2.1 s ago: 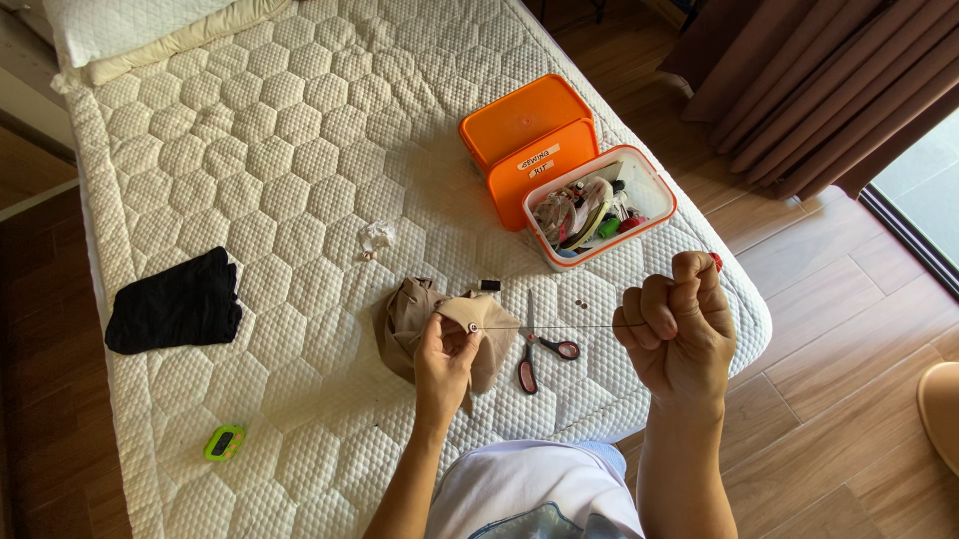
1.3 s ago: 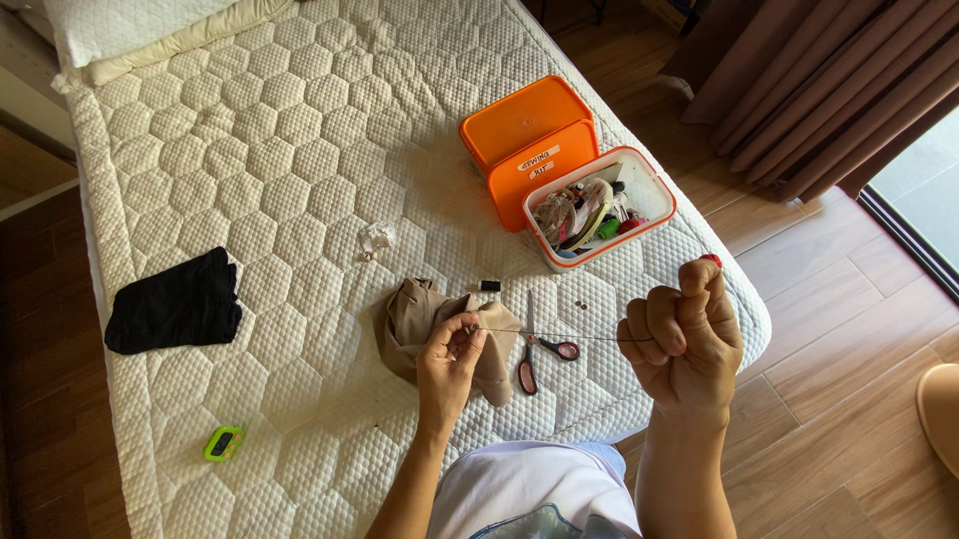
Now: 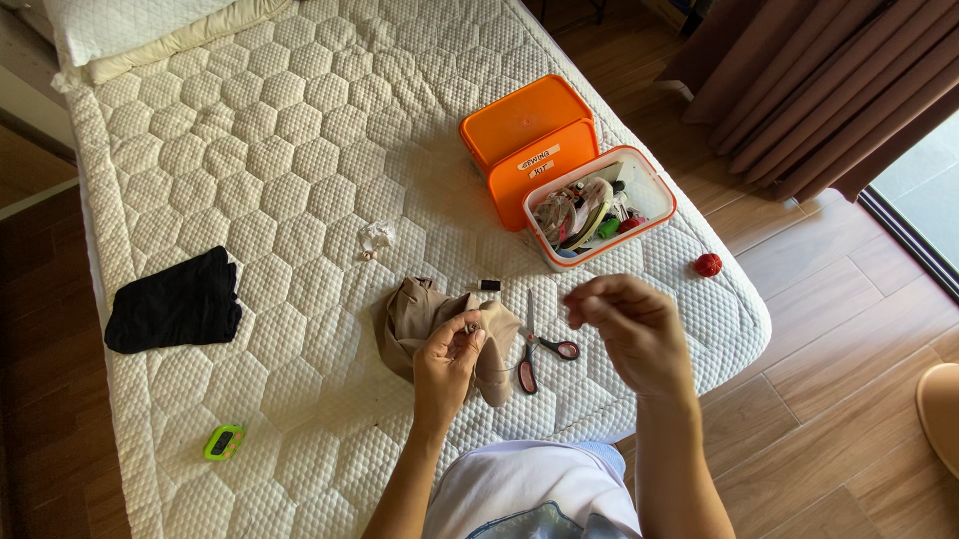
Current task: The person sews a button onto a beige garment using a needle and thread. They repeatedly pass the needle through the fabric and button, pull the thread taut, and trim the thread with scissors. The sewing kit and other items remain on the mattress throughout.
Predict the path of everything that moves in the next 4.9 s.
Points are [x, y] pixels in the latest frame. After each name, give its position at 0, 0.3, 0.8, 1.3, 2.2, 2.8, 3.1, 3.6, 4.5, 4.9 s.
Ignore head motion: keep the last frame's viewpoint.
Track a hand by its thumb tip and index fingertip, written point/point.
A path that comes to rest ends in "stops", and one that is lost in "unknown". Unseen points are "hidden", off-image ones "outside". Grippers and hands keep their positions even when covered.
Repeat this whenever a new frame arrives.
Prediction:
needle with black thread: [568, 304] [506, 322] [488, 328] [486, 331] [485, 334] [494, 330] [474, 415] hidden hidden hidden
left hand: [481, 333]/[480, 317] [484, 336]/[481, 315] [484, 336]/[480, 311] [487, 338]/[485, 314] [494, 339]/[489, 310] [499, 340]/[496, 310] [484, 325]/[476, 299] [491, 327]/[479, 301] [499, 334]/[487, 305] [502, 337]/[489, 308]
right hand: [593, 304]/[584, 298] [518, 326]/[516, 317] [497, 333]/[503, 331] [495, 337]/[504, 338] [494, 340]/[492, 331] [497, 331]/[509, 301] [500, 424]/[484, 422] [484, 327]/[453, 314] [465, 349]/[455, 329] [470, 343]/[455, 326]

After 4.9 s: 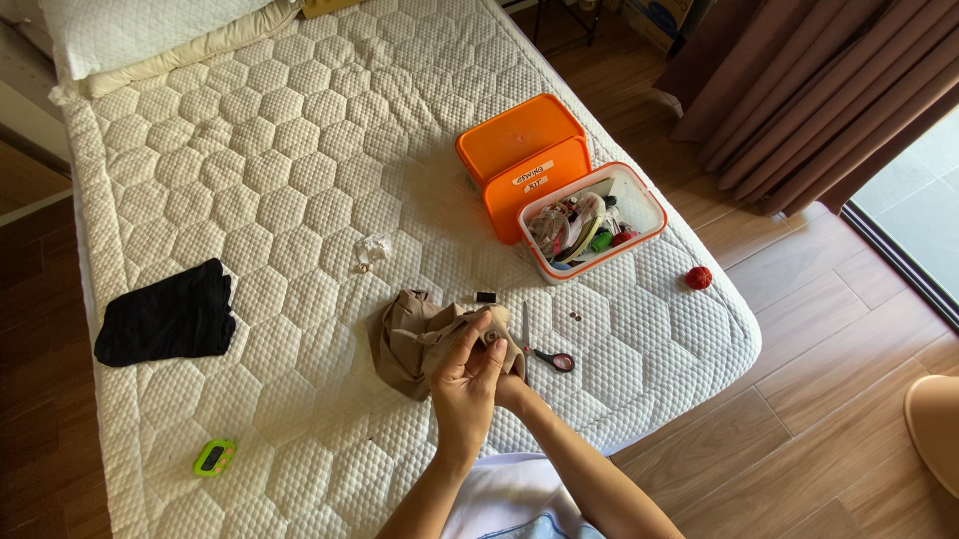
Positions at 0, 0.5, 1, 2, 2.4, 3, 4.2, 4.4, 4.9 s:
beige garment: [429, 343] [428, 342] [427, 342] [466, 344] [459, 354] [446, 347] [465, 345] [478, 345] [485, 341]
needle with black thread: hidden hidden hidden hidden hidden [494, 351] [650, 255] [633, 236] [572, 267]
left hand: [501, 344]/[488, 315] [502, 344]/[490, 315] [499, 340]/[487, 313] [482, 313]/[484, 291] [471, 307]/[472, 291] [447, 283]/[450, 285] [452, 301]/[450, 290] [461, 306]/[456, 293] [482, 302]/[474, 288]
right hand: [467, 353]/[453, 336] [470, 373]/[469, 358] [463, 361]/[459, 345] [488, 338]/[479, 324] [460, 342]/[455, 321] [498, 349]/[489, 359] [678, 250]/[653, 250] [650, 232]/[639, 233] [590, 257]/[583, 256]

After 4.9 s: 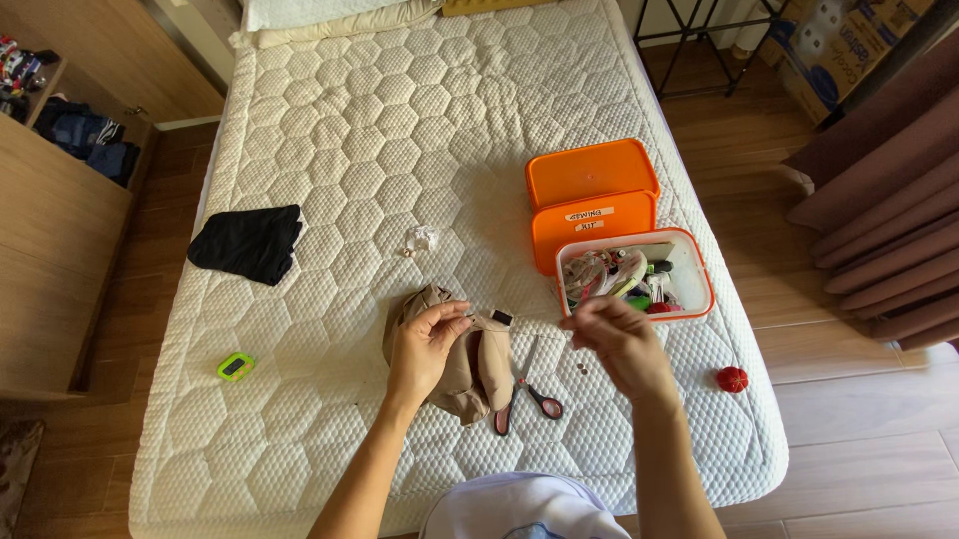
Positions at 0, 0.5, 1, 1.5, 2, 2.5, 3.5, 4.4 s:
beige garment: [457, 359] [459, 359] [457, 357] [455, 359] [453, 359] [454, 357] [439, 345] [437, 345]
needle with black thread: [565, 320] [486, 331] [479, 335] [476, 338] [473, 339] [471, 343] [476, 357] [471, 359]
left hand: [467, 322]/[467, 307] [468, 328]/[468, 310] [467, 328]/[467, 311] [463, 331]/[462, 315] [464, 333]/[464, 317] [460, 338]/[465, 321] [469, 368]/[463, 362] [469, 365]/[454, 350]
right hand: [588, 317]/[580, 313] [502, 348]/[498, 341] [494, 354]/[490, 345] [490, 355]/[487, 346] [486, 355]/[482, 348] [481, 358]/[476, 353] [483, 359]/[481, 351] [484, 369]/[481, 354]

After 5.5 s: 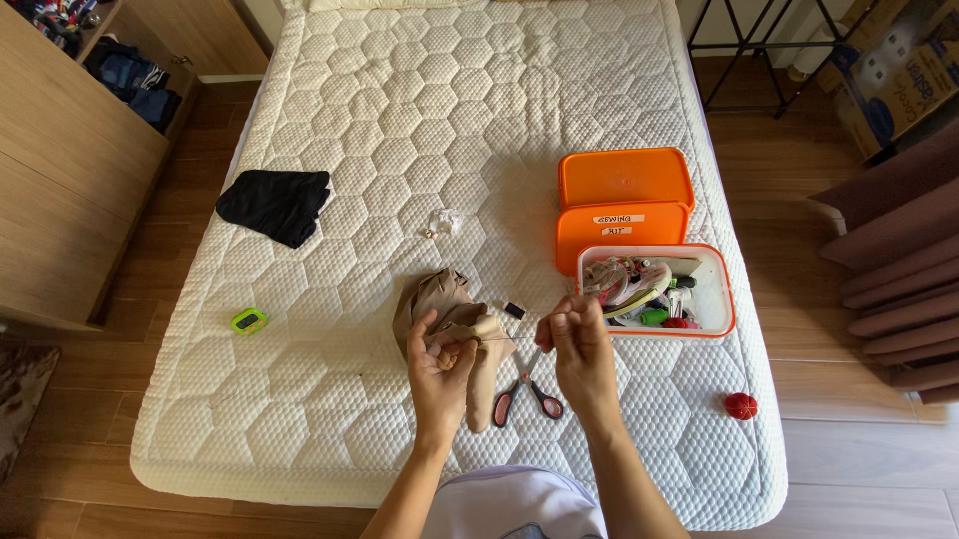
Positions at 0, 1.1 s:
needle with black thread: [569, 305] [663, 289]
left hand: [474, 345]/[437, 312] [467, 344]/[447, 329]
right hand: [556, 311]/[558, 320] [671, 293]/[665, 297]

